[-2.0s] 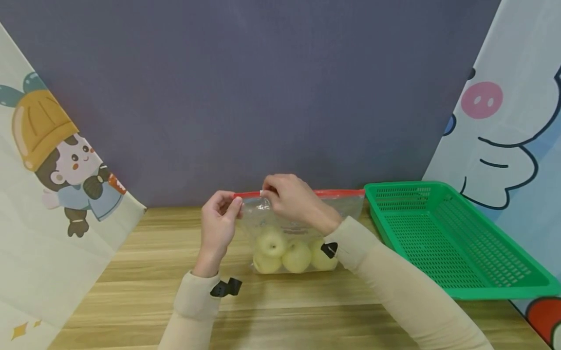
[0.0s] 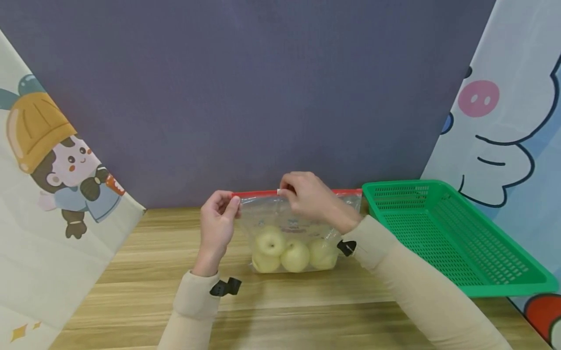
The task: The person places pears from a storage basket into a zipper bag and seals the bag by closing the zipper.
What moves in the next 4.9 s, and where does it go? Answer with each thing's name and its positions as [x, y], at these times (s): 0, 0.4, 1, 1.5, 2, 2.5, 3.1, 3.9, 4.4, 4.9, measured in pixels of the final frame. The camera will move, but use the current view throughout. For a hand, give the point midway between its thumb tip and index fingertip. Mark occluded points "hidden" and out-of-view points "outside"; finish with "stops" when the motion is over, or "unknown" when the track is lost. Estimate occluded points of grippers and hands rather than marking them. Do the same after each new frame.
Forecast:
right hand: [280, 195] [284, 195] [288, 195] [291, 195] [294, 194] [297, 193] [306, 192] [316, 190] [321, 190] [325, 190]

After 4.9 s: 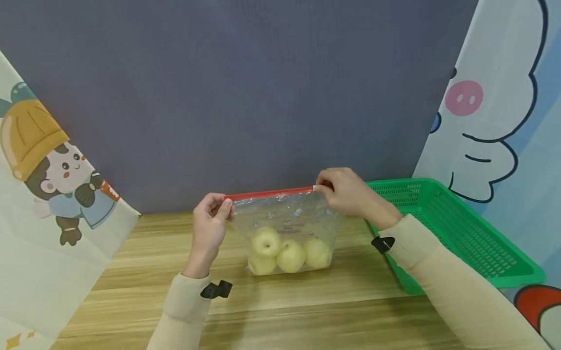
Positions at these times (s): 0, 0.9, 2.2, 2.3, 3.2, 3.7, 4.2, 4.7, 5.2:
clear zipper bag of pears: [289, 233] [289, 232] [289, 231] [288, 232] [287, 228] [288, 214] [287, 208] [289, 231] [287, 246]
left hand: [232, 202] [231, 201] [229, 202] [229, 202] [228, 195] [235, 181] [236, 185] [238, 221] [237, 256]
right hand: [318, 191] [326, 190] [343, 188] [344, 188] [339, 181] [339, 169] [339, 175] [342, 212] [347, 249]

